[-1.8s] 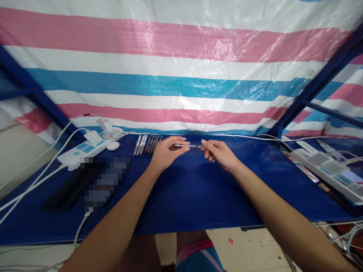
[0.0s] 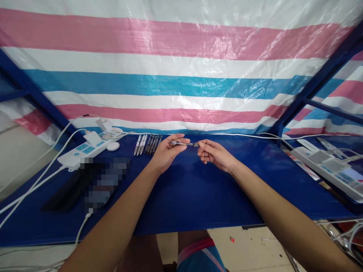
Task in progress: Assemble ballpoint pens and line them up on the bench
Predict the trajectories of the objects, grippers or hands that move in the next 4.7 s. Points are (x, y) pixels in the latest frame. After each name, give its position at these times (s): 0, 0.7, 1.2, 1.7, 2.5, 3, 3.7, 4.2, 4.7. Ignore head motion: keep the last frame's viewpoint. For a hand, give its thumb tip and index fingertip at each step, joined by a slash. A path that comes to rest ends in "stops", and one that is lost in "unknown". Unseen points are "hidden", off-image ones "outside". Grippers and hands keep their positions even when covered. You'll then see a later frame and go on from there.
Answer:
dark ballpoint pen: (187, 144) (185, 143) (185, 144) (186, 146) (171, 138) (167, 141) (161, 146) stops
white ballpoint pen: (137, 145) (137, 145) (137, 145) (137, 145) (137, 145) (137, 145) (137, 145) (138, 139) (172, 139)
left hand: (187, 148)/(184, 136) (187, 147)/(184, 134) (186, 147)/(184, 134) (185, 144)/(183, 135) (176, 140)/(175, 138) (166, 145)/(169, 143) (152, 141)/(143, 143) (150, 140)/(141, 143) (168, 144)/(176, 137)
right hand: (200, 144)/(198, 147) (200, 145)/(200, 151) (199, 147)/(198, 152) (199, 142)/(197, 158) (197, 146)/(195, 156) stops

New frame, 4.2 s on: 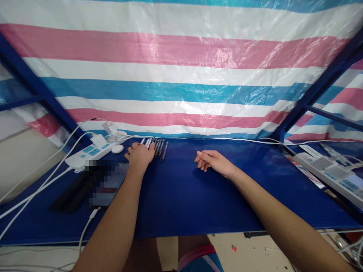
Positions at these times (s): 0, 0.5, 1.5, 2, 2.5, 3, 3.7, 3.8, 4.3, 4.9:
white ballpoint pen: (142, 142) (175, 143) (195, 149) (191, 154) (191, 154) (190, 155) (193, 154) (193, 154) (193, 155) (193, 150)
left hand: (153, 143)/(144, 146) (171, 147)/(178, 141) (181, 156)/(180, 151) (185, 157)/(187, 146) (186, 158)/(189, 151) (184, 156)/(188, 153) (193, 157)/(194, 158) (193, 158)/(193, 162) (193, 158)/(190, 166) (188, 152)/(188, 149)
right hand: (198, 152)/(196, 162) (197, 152)/(196, 162) (198, 160)/(197, 158) (204, 158)/(201, 157) (204, 157)/(200, 157) (202, 157)/(200, 157) (199, 150)/(202, 156) (199, 152)/(200, 154) (199, 154)/(199, 154) (201, 151)/(202, 149)

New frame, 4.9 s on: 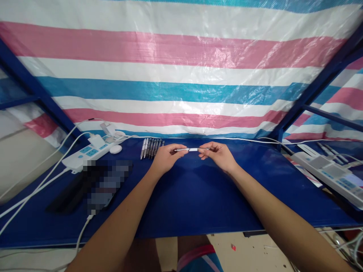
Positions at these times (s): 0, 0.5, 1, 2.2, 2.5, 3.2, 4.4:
white ballpoint pen: (192, 150) (192, 150) (193, 150) (186, 149) (186, 148) (190, 154) (177, 145)
left hand: (187, 152)/(186, 149) (188, 153)/(187, 150) (188, 150)/(188, 150) (191, 153)/(189, 148) (189, 152)/(188, 147) (191, 157)/(189, 153) (181, 143)/(180, 143)

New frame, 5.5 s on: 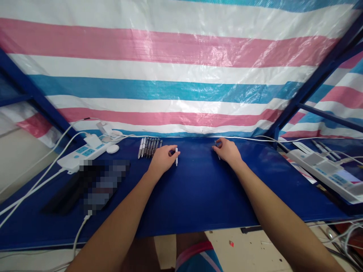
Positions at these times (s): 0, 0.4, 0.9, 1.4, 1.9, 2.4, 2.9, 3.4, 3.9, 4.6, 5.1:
dark ballpoint pen: (161, 144) (161, 144) (161, 144) (161, 144) (161, 144) (162, 145) (163, 147) (162, 141) (180, 153) (186, 154) (187, 155)
left hand: (179, 152)/(178, 147) (178, 154)/(179, 148) (177, 153)/(178, 149) (177, 153)/(178, 150) (174, 150)/(175, 149) (163, 149)/(163, 149) (165, 152)/(162, 155) (168, 141)/(163, 147) (189, 157)/(189, 152) (188, 158)/(191, 155) (188, 159)/(192, 157)
right hand: (214, 148)/(216, 144) (217, 148)/(218, 143) (216, 149)/(217, 145) (212, 147)/(209, 143) (215, 146)/(212, 141) (213, 146)/(210, 141) (212, 146)/(209, 142) (204, 149)/(202, 145) (195, 151)/(194, 152) (192, 154)/(193, 155) (192, 158)/(192, 156)

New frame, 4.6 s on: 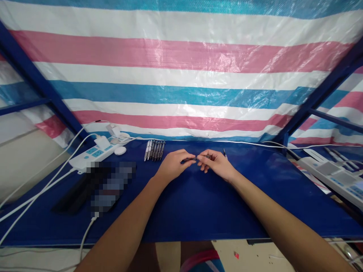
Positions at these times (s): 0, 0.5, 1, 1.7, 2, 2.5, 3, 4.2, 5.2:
dark ballpoint pen: (194, 159) (195, 159) (194, 160) (198, 160) (198, 161) (197, 160) (197, 158) (205, 157) (213, 151)
dark pen grip section: hidden hidden hidden hidden hidden hidden (187, 159) (176, 155) (173, 160)
left hand: (194, 162)/(197, 159) (194, 163)/(198, 161) (194, 164)/(199, 162) (195, 163)/(198, 167) (195, 164)/(199, 162) (195, 165)/(199, 162) (194, 160)/(195, 159) (182, 155)/(183, 146) (180, 152)/(181, 143)
right hand: (199, 158)/(199, 159) (198, 162)/(198, 160) (197, 163)/(196, 159) (199, 163)/(199, 157) (200, 155)/(200, 161) (198, 161)/(198, 161) (204, 163)/(200, 159) (204, 156)/(202, 144) (212, 147)/(212, 137)

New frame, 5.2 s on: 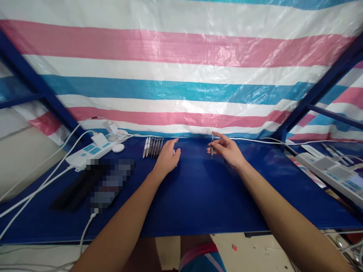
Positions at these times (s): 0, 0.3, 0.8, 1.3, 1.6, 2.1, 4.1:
dark ballpoint pen: (212, 147) (225, 147) (225, 151) (224, 152) (223, 152) (222, 152) hidden
dark ballpoint pen: (161, 147) (161, 147) (161, 147) (161, 147) (161, 147) (161, 147) (171, 143)
left hand: (179, 149)/(180, 140) (172, 144)/(173, 138) (168, 144)/(169, 140) (161, 147)/(159, 144) (161, 147)/(160, 146) (166, 148)/(167, 151) (167, 147)/(167, 144)
right hand: (211, 143)/(211, 134) (223, 139)/(226, 129) (228, 147)/(230, 140) unknown

